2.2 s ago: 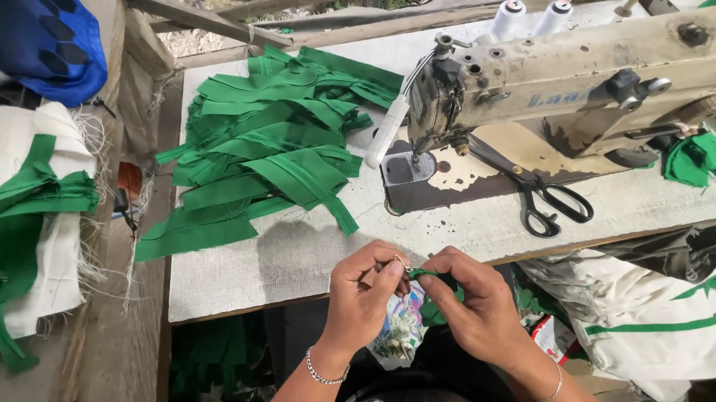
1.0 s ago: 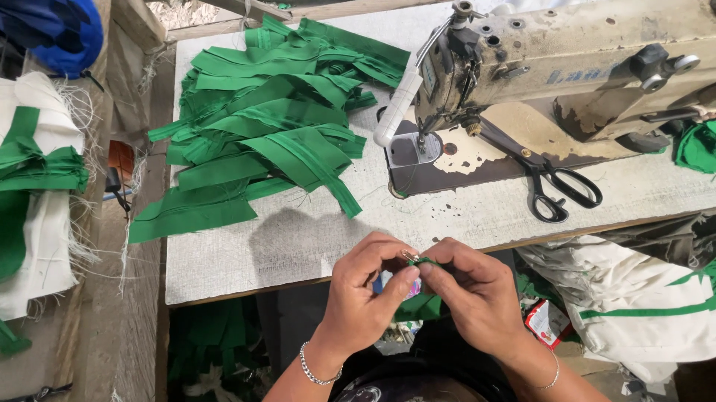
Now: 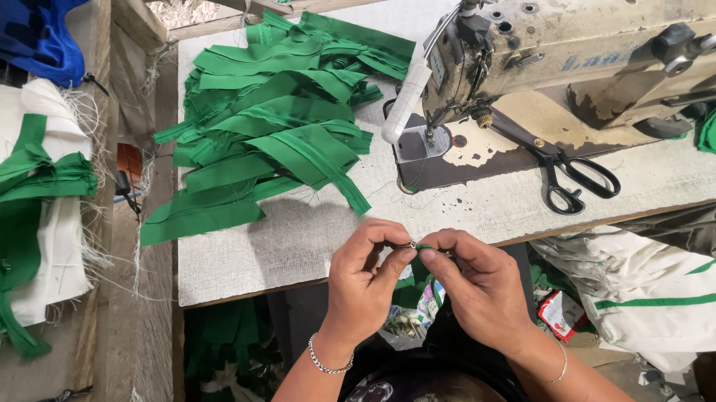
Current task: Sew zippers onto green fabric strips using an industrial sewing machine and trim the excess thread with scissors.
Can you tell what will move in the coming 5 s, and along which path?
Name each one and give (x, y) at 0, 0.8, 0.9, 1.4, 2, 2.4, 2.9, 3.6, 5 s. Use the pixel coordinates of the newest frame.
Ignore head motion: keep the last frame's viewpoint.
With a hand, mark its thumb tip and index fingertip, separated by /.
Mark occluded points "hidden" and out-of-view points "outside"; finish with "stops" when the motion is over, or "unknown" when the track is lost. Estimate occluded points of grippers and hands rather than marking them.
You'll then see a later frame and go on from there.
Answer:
green fabric zipper strip: (412, 286) (425, 270) (427, 276) (436, 270) (422, 277) (425, 282) (423, 273) (338, 134) (327, 154)
small metal zipper slider: (412, 245) (417, 251) (418, 253) (422, 258) (416, 255) (413, 253) (398, 255) hidden (362, 237)
left hand: (413, 248)/(407, 243) (414, 257)/(420, 250) (411, 254)/(416, 247) (415, 261)/(417, 253) (415, 260)/(419, 254) (412, 260)/(410, 249) (409, 262)/(397, 250) (295, 235)/(288, 231) (355, 234)/(343, 228)
right hand: (426, 255)/(420, 254) (432, 258)/(425, 264) (432, 255)/(422, 260) (433, 259)/(430, 263) (429, 258)/(429, 265) (426, 247)/(420, 262) (425, 253)/(423, 242) (292, 160)/(285, 156) (356, 222)/(350, 223)

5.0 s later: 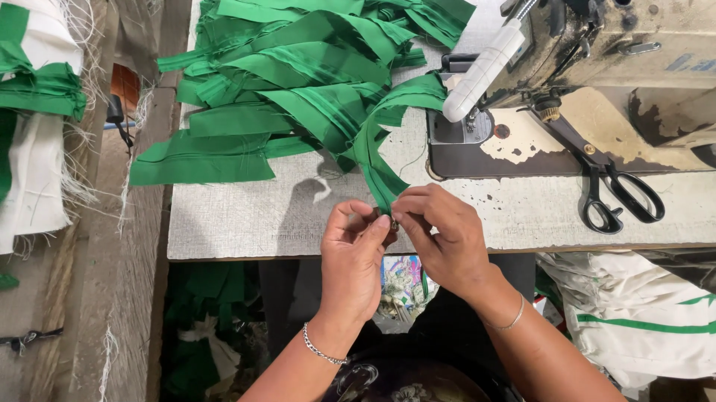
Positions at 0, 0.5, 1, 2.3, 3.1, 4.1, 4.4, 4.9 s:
green fabric zipper strip: (375, 125) (376, 126) (380, 130) (382, 136) (387, 134) stops
small metal zipper slider: (393, 224) (388, 217) (394, 228) (398, 233) (406, 236) (415, 247) (420, 241) (425, 235)
left hand: (385, 220)/(373, 210) (390, 227)/(378, 211) (397, 236)/(390, 215) (399, 239)/(392, 233) (400, 243)/(406, 230) (404, 242)/(389, 229) (413, 233)/(375, 236) (419, 234)/(406, 238)
right hand: (396, 209)/(390, 210) (407, 207)/(406, 198) (403, 227)/(401, 230) (408, 228)/(412, 243) (416, 239)/(414, 245) (420, 245)/(417, 249) (426, 238)/(424, 244) (427, 235)/(426, 242)

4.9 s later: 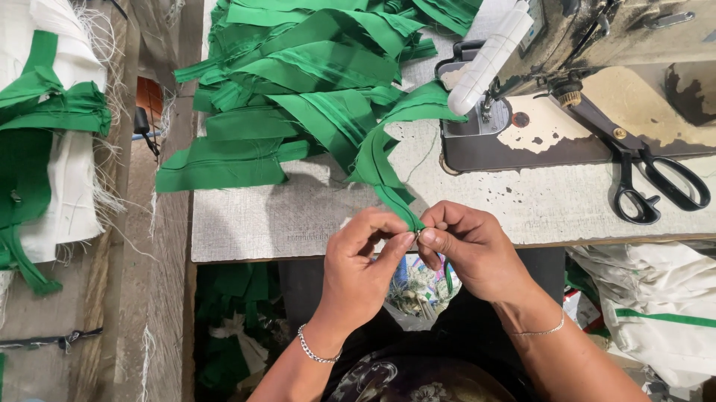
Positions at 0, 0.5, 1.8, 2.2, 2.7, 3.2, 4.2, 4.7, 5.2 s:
green fabric zipper strip: (378, 136) (377, 136) (383, 138) (380, 138) (392, 122) (437, 89) (422, 107) (399, 131) (496, 158)
small metal zipper slider: (416, 234) (418, 238) (416, 238) (435, 221) (458, 199) (499, 124) hidden hidden hidden
left hand: (410, 233)/(396, 238) (412, 233)/(410, 228) (413, 244)/(413, 235) (415, 241)/(417, 234) (455, 211)/(431, 199) (492, 132)/(461, 123) (461, 116)/(453, 118) (515, 181)/(501, 158) (530, 264)/(493, 252)
right hand: (421, 234)/(422, 241) (423, 237)/(423, 243) (425, 234)/(423, 243) (423, 241)/(422, 245) (462, 205)/(460, 210) (506, 132)/(506, 139) (462, 103)/(464, 101) (474, 177)/(480, 165) (540, 237)/(518, 230)

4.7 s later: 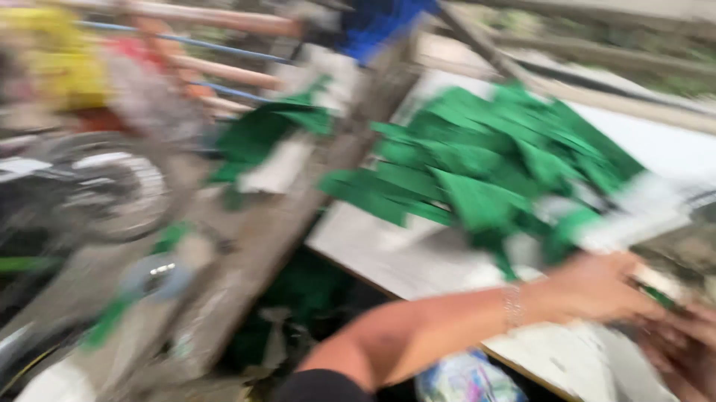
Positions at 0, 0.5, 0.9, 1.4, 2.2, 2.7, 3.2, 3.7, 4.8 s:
green fabric zipper strip: (573, 229) (673, 290) (621, 316) (589, 323) (573, 326) (592, 362) (610, 370) (605, 358) (643, 364)
small metal zipper slider: hidden hidden hidden (648, 373) (644, 372) outside outside outside (715, 368)
left hand: (678, 328)/(666, 304) outside/(634, 364) (657, 355)/(665, 343) outside/(612, 369) (506, 369)/(538, 315) (499, 360)/(515, 288) (563, 309)/(540, 283) (496, 248)/(497, 259) (537, 377)/(549, 349)
right hand: (631, 301)/(645, 295) (694, 386)/(665, 370) outside outside outside/(681, 401) outside outside outside (586, 377)/(592, 332)

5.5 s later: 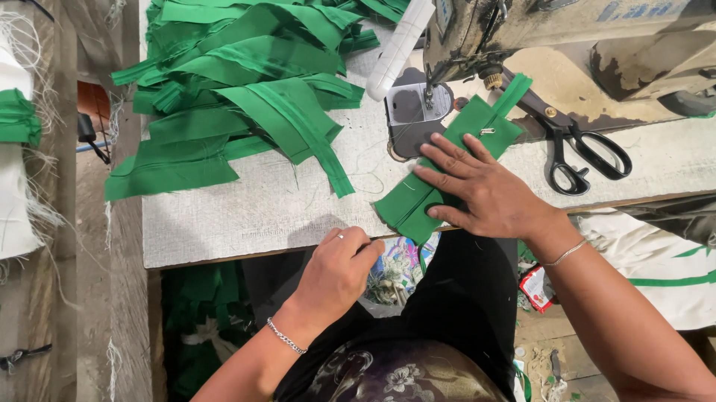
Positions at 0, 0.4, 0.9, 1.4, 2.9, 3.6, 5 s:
green fabric zipper strip: (447, 168) (440, 170) (439, 172) (436, 170) (442, 166) (456, 175) (332, 345)
black-handled scissors: (562, 127) (552, 133) (554, 144) (571, 234) (436, 303) (524, 242) hidden
small metal zipper slider: (487, 132) (485, 135) (485, 135) (485, 135) (485, 135) (485, 135) (377, 297)
left hand: (374, 245)/(380, 249) (399, 247)/(387, 230) (384, 236)/(386, 231) (375, 237)/(379, 236) (370, 224)/(372, 230) (404, 242)/(409, 206) outside/(264, 381)
right hand: (427, 211)/(415, 172) (576, 154)/(583, 138) (575, 203)/(586, 157) (567, 283)/(582, 286) (452, 346)/(463, 348) (541, 272)/(545, 263) (402, 296)/(375, 289)

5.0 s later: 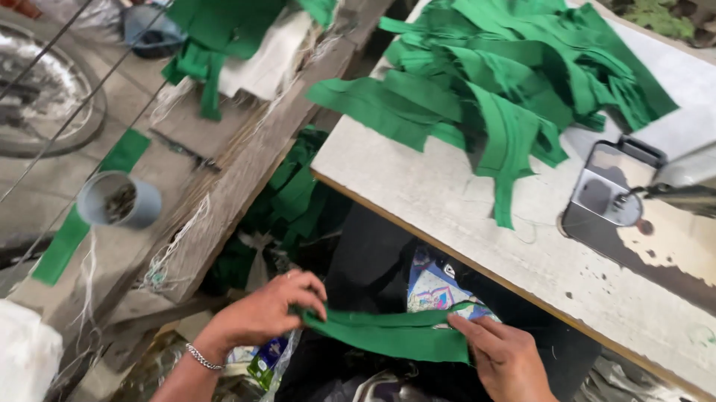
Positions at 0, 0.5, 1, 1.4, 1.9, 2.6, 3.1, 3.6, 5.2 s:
green fabric zipper strip: (389, 335) (312, 293) (302, 279) (304, 288) (503, 195) (518, 184) (517, 185) (520, 184) (509, 189)
black-handled scissors: hidden hidden hidden hidden outside outside (708, 400) (581, 366) (673, 324)
small metal zipper slider: (441, 326) (335, 279) (320, 265) (326, 287) (509, 223) hidden hidden hidden (514, 233)
left hand: (303, 329)/(322, 320) (309, 301)/(317, 285) (298, 284)/(309, 262) (300, 287)/(307, 274) (512, 194)/(544, 177) (544, 256)/(538, 257) (536, 249)/(534, 254) (538, 253)/(531, 258) (484, 339)/(457, 326)
right hand: (467, 341)/(449, 318) (437, 279)/(421, 272) (412, 314)/(418, 280) (411, 290)/(404, 295) (554, 301)/(544, 301) outside outside outside (633, 356)/(639, 379)

